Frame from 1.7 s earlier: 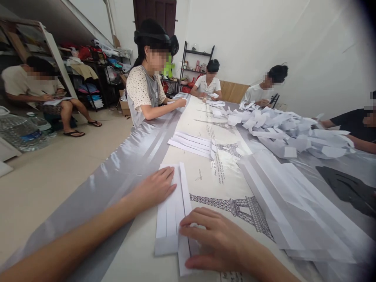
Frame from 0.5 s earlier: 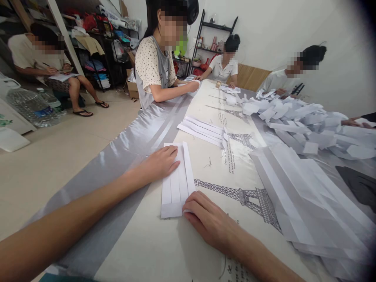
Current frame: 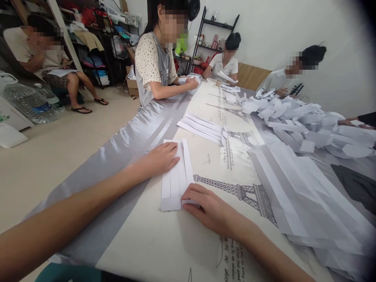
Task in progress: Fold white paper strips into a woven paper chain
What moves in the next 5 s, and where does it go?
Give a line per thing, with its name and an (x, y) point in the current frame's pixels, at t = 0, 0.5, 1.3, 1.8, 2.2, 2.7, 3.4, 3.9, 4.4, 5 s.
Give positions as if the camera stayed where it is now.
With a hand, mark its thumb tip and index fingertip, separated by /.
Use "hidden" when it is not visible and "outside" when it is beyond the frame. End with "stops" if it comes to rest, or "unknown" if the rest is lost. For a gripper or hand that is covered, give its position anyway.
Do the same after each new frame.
left hand: (178, 157)/(177, 150) (178, 157)/(178, 152) (178, 158)/(178, 150) (179, 158)/(178, 150) (188, 179)/(196, 168) (186, 196)/(198, 180) (186, 209)/(199, 181) (188, 209)/(200, 181) (192, 210)/(200, 181) (191, 208)/(200, 182)
right hand: (187, 205)/(185, 209) (185, 205)/(187, 196) (189, 214)/(179, 215) (194, 216)/(179, 211) (195, 214)/(181, 210) (198, 213)/(187, 212) (202, 211)/(188, 215) (202, 209)/(191, 216) (207, 208)/(201, 217) (200, 205)/(197, 211)

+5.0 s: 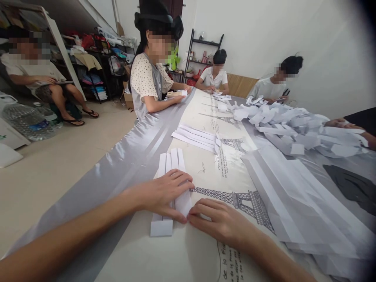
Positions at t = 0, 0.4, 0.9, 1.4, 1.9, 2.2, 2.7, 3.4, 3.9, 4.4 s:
folded white paper strip: (181, 186) (181, 185) (177, 177) (182, 172) (186, 174) (186, 175) (185, 177) (182, 178) (188, 170) (193, 174)
left hand: (187, 221)/(195, 193) (190, 221)/(194, 194) (187, 212)/(182, 205) (188, 202)/(180, 204) (192, 198)/(195, 200) (193, 206)/(199, 208) (196, 203)/(195, 209) (192, 215)/(187, 219) (193, 205)/(190, 211) (192, 203)/(190, 210)
right hand: (196, 217)/(194, 224) (195, 215)/(193, 220) (193, 212)/(192, 213) (198, 201)/(194, 207) (208, 199)/(204, 201) (209, 201)/(206, 208) (213, 199)/(208, 206) (206, 191)/(200, 193) (208, 189)/(204, 183) (209, 191)/(205, 176)

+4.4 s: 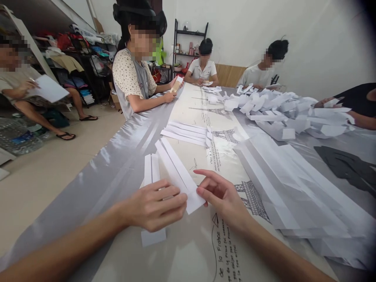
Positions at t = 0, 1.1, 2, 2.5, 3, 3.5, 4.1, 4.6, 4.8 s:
folded white paper strip: (179, 174) (174, 180) (187, 158) (183, 140) stops
creased white paper sheet: hidden hidden hidden hidden (271, 178) (268, 177) (267, 170) (199, 206) (199, 213)
left hand: (180, 206)/(179, 212) (181, 205)/(174, 215) (170, 164)/(172, 157) (178, 149)/(177, 144) (162, 164)/(162, 153) (161, 167)/(165, 159) (165, 166)/(166, 157) (188, 183)/(182, 195) (190, 189)/(189, 197)
right hand: (198, 190)/(194, 174) (197, 187)/(193, 176) (218, 169)/(211, 165) (246, 166)/(247, 154) (257, 169)/(257, 157) (268, 162)/(265, 147) (271, 154)/(270, 154) (206, 183)/(206, 194) (201, 189)/(199, 199)

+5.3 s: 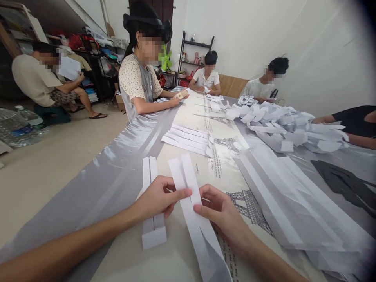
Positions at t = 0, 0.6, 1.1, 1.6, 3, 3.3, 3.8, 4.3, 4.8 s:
creased white paper sheet: (195, 211) (192, 218) (202, 216) (194, 211) (187, 198) (187, 197) (190, 209) (192, 215) (191, 221)
left hand: (192, 191)/(179, 203) (190, 195)/(189, 213) (195, 199)/(186, 216) (184, 176)/(176, 189) (186, 184)/(177, 199) (188, 190)/(174, 206) (191, 203)/(179, 216) (192, 203)/(180, 217) (191, 194)/(183, 206)
right hand: (196, 205)/(200, 201) (196, 204)/(194, 197) (199, 199)/(193, 194) (186, 216)/(184, 226) (192, 210)/(192, 213) (191, 216)/(189, 211) (194, 212)/(202, 218) (195, 205)/(205, 219) (191, 211)/(205, 224)

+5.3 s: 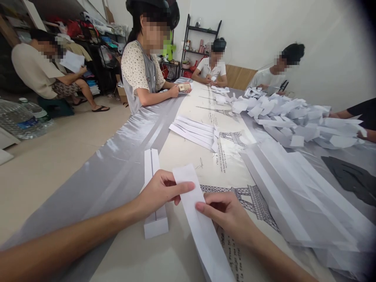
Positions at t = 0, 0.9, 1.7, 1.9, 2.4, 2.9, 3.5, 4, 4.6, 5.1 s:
creased white paper sheet: (200, 222) (205, 234) (204, 223) (205, 222) (195, 208) (189, 188) (177, 170) stops
left hand: (195, 185)/(186, 198) (198, 191)/(190, 203) (186, 175)/(180, 183) unknown
right hand: (196, 204)/(214, 221) (198, 205)/(206, 221) (199, 205)/(207, 217) (198, 203)/(205, 216) (199, 201)/(206, 216) (203, 192)/(204, 206) (201, 194)/(202, 210) (200, 201)/(203, 217) (201, 197)/(201, 213) (202, 197)/(201, 213)

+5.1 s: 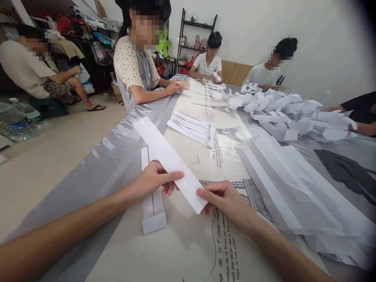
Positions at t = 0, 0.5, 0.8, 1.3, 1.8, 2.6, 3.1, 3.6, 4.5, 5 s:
creased white paper sheet: (170, 164) (171, 163) (169, 163) (168, 163) (171, 169) (174, 173) (174, 176) (179, 187) (189, 188) (183, 198)
left hand: (186, 175)/(176, 188) (187, 177)/(178, 184) (185, 177)/(176, 184) (184, 176)/(176, 183) (191, 188)/(183, 193) (192, 186)/(181, 192) (192, 191)/(183, 193) (192, 202)/(189, 199) (195, 202)/(184, 208) (187, 211)/(171, 214)
right hand: (197, 191)/(196, 207) (195, 202)/(200, 212) (195, 205)/(201, 214) (197, 198)/(204, 213) (195, 208)/(201, 218) (199, 202)/(202, 212) unknown

